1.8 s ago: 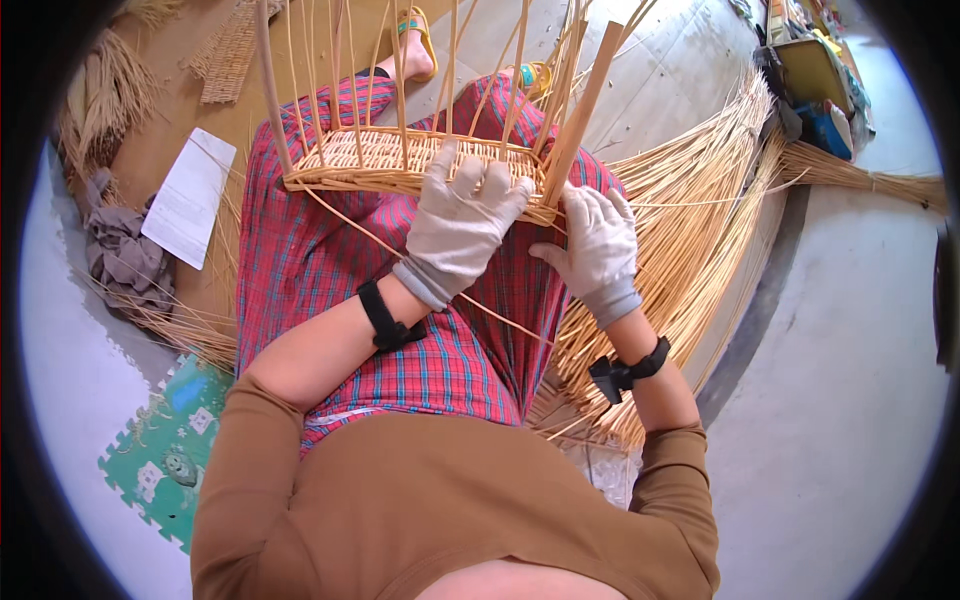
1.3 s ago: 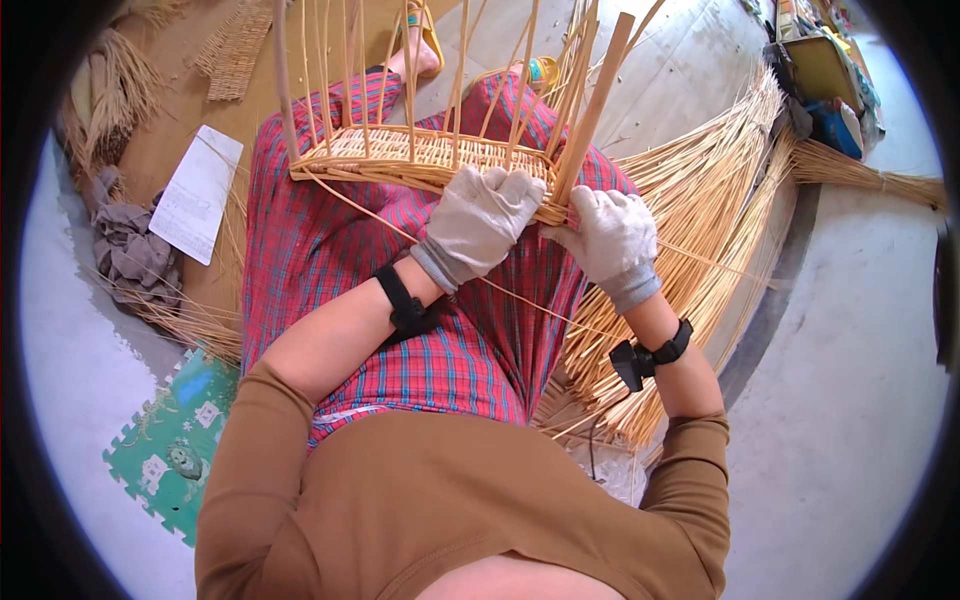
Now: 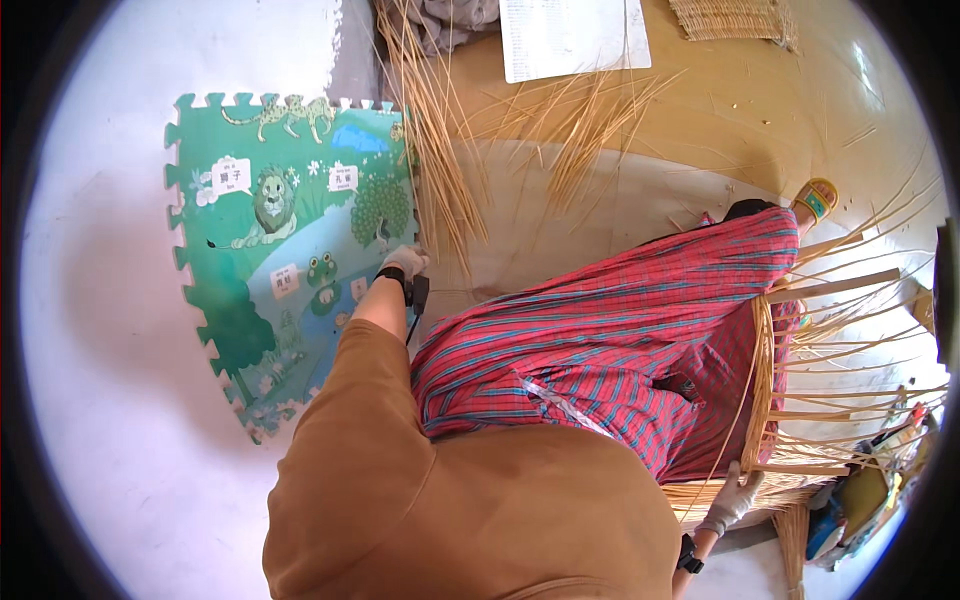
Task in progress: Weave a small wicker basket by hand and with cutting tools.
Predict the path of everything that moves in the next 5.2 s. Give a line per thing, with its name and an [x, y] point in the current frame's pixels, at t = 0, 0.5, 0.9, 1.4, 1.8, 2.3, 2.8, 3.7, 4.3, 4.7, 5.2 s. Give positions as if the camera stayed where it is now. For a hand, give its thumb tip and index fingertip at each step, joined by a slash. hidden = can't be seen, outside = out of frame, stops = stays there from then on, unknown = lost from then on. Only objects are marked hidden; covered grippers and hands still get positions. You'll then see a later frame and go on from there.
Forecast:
partly woven wicker basket: [765, 382] [768, 393] [768, 397] [766, 399] [765, 396] [772, 407] [767, 399] [765, 367] [763, 347] stops
single thin wicker strand: hidden hidden hidden hidden hidden hidden [412, 185] [494, 155] [772, 495] [727, 521] [735, 503]
left hand: [424, 260]/[424, 255] [423, 243]/[427, 237] [442, 235]/[435, 217] [430, 214]/[423, 203] [428, 221]/[425, 213] [457, 217]/[440, 199] [434, 217]/[430, 207] [487, 133]/[501, 132] [750, 427]/[764, 432] [727, 451]/[738, 456] [728, 444]/[742, 443]
right hand: [739, 464]/[755, 461] [738, 468]/[762, 472] [738, 469]/[760, 474] [735, 469]/[757, 471] [735, 470]/[751, 473] [737, 472]/[760, 480] [738, 467]/[757, 475] [744, 453]/[765, 463] [741, 472]/[755, 469] [730, 485]/[742, 481] [726, 508]/[745, 498]

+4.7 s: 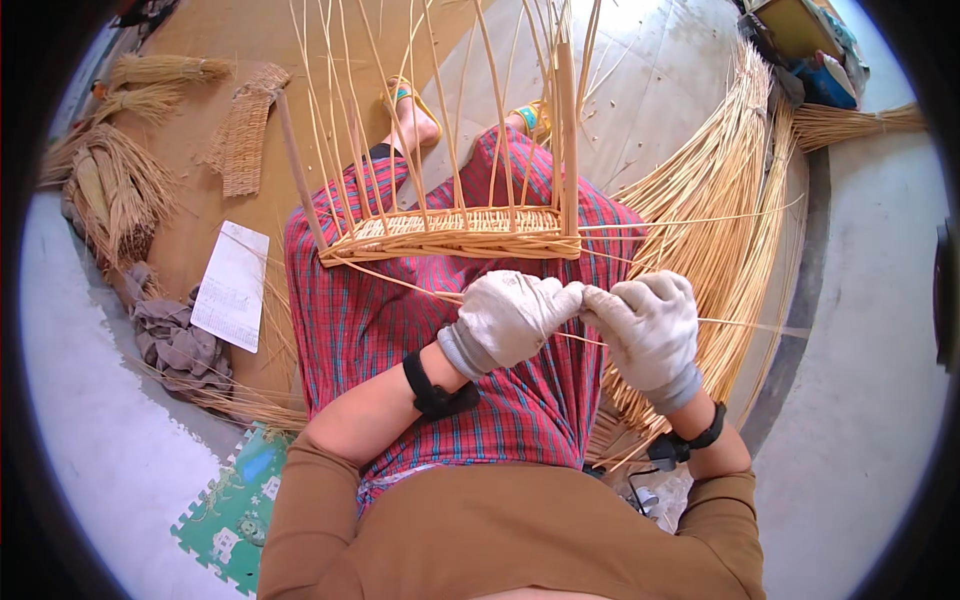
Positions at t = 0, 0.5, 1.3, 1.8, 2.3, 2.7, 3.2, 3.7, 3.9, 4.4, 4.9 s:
partly woven wicker basket: [450, 232] [450, 232] [450, 232] [450, 232] [446, 233] [452, 233] [463, 232] [473, 228] [471, 227] [466, 231] [427, 244]
single thin wicker strand: [675, 316] [641, 305] [636, 297] [635, 328] [606, 270] [663, 269] [736, 269] [698, 253] [701, 249] hidden hidden
left hand: [561, 303]/[574, 287] [543, 305]/[537, 290] [527, 321]/[541, 306] [534, 326]/[544, 312] [555, 275]/[553, 237] [551, 273]/[543, 248] [568, 270]/[574, 215] [562, 287]/[575, 247] [553, 283]/[569, 242] [555, 286]/[569, 248] [569, 271]/[549, 246]
right hand: [599, 315]/[596, 298] [649, 318]/[637, 290] [653, 320]/[636, 288] [622, 336]/[605, 306] [598, 239]/[588, 213] [588, 240]/[589, 236] [618, 283]/[603, 257] [613, 284]/[633, 263] [605, 275]/[635, 259] [564, 238]/[572, 179] [586, 265]/[600, 257]

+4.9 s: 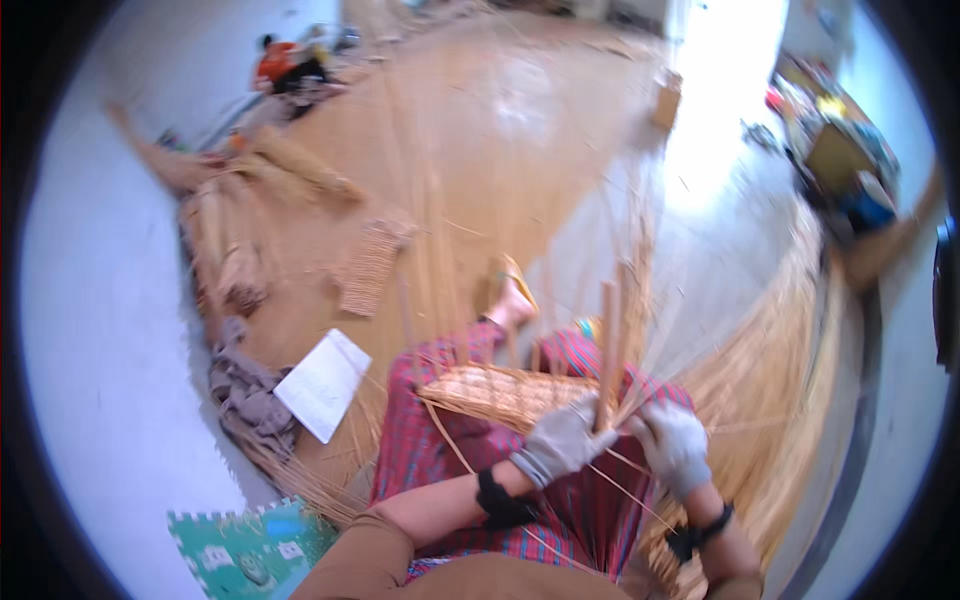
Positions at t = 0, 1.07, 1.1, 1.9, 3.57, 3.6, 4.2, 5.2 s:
partly woven wicker basket: [510, 397] [554, 397] [564, 393] [521, 377] stops
left hand: [616, 432]/[604, 412] [569, 466]/[563, 436] [560, 452]/[557, 421] [493, 394]/[493, 377] [501, 388]/[499, 376] [501, 390]/[499, 377] [500, 392]/[499, 379] [513, 382]/[488, 384]
right hand: [630, 429]/[643, 423] [596, 459]/[631, 443] [590, 452]/[628, 436] [523, 421]/[548, 398] [543, 398]/[545, 361] [536, 402]/[540, 361] [552, 401]/[572, 382] [535, 378]/[544, 365]

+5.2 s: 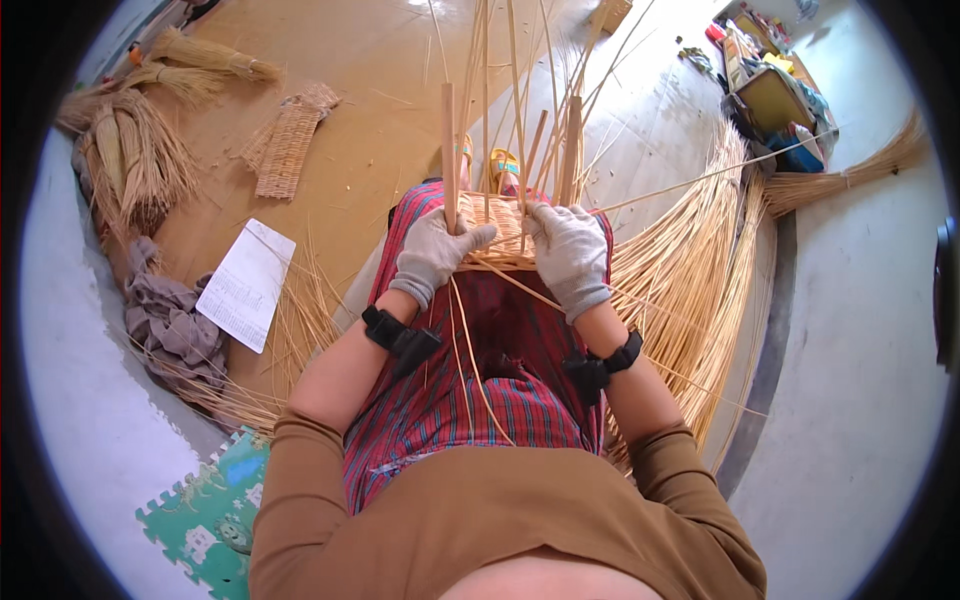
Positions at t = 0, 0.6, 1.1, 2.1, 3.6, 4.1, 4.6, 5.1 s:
partly woven wicker basket: [502, 229] [491, 232] [490, 230] [461, 218] [455, 210] [478, 247] [504, 257] [506, 256]
left hand: [494, 233]/[464, 239] [470, 223]/[466, 220] [496, 260]/[510, 243] [464, 254]/[479, 215] [504, 243]/[503, 212] [450, 292]/[430, 264] [437, 277]/[435, 250] [434, 270]/[427, 249]
right hand: [526, 224]/[533, 213] [525, 274]/[541, 239] [535, 251]/[543, 234] [522, 207]/[536, 131] [503, 214]/[505, 132] [520, 249]/[530, 215] [543, 296]/[542, 268] [515, 282]/[519, 256]

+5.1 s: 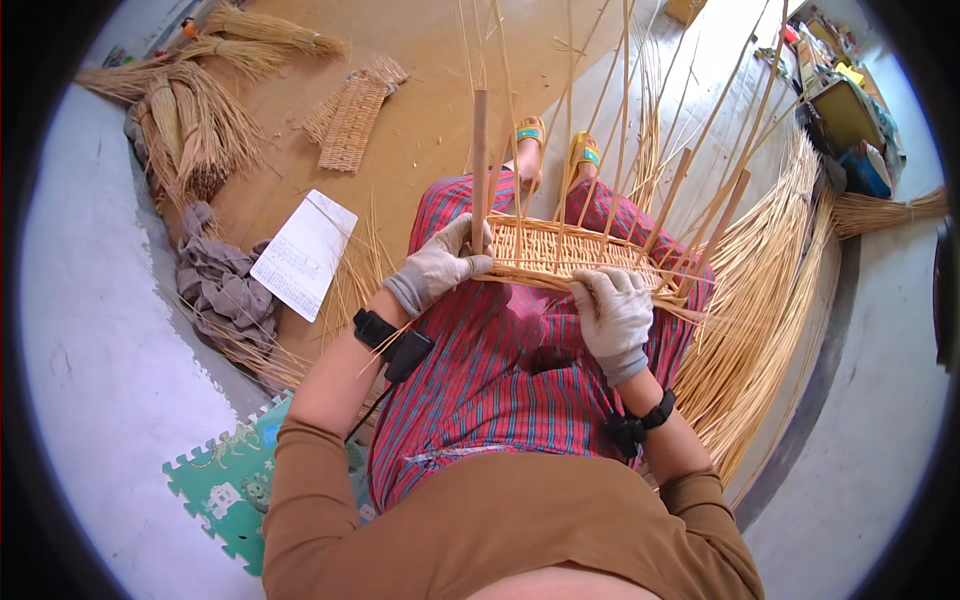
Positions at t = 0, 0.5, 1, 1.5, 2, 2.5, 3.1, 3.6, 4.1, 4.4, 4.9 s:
left hand: [495, 265]/[490, 242] [500, 269]/[493, 252] [499, 270]/[491, 255] [495, 278]/[487, 266] [491, 258]/[491, 249] [497, 261]/[492, 253] [493, 265]/[494, 254] [509, 264]/[492, 257] [515, 264]/[484, 262] [507, 258]/[482, 259] [505, 275]/[486, 257]
right hand: [577, 286]/[584, 260] [521, 191]/[493, 130] [564, 291]/[567, 256] [517, 141]/[521, 106] [646, 301]/[650, 314] [557, 375]/[567, 365] [596, 304]/[580, 285] [584, 293]/[578, 271] [558, 265]/[573, 270] [559, 378]/[573, 372] [619, 280]/[629, 282]

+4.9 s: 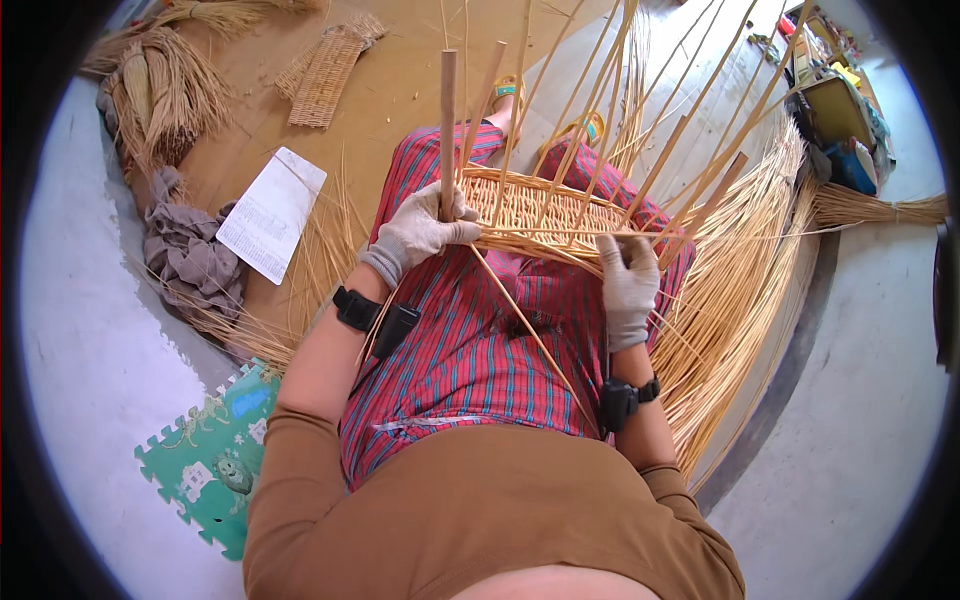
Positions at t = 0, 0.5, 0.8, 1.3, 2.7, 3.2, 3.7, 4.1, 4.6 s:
left hand: [478, 231]/[459, 211] [477, 226]/[459, 210] [479, 216]/[461, 201] [498, 203]/[459, 202] [513, 242]/[528, 191] [509, 217]/[533, 184] [508, 224]/[528, 179] [505, 220]/[525, 187] [548, 234]/[568, 211]
right hand: [599, 240]/[609, 243] [544, 156]/[562, 84] [515, 180]/[562, 81] [529, 203]/[540, 201] [572, 118]/[592, 69] [585, 236]/[585, 218] [576, 131]/[584, 82] [597, 187]/[602, 155] [557, 120]/[572, 127]

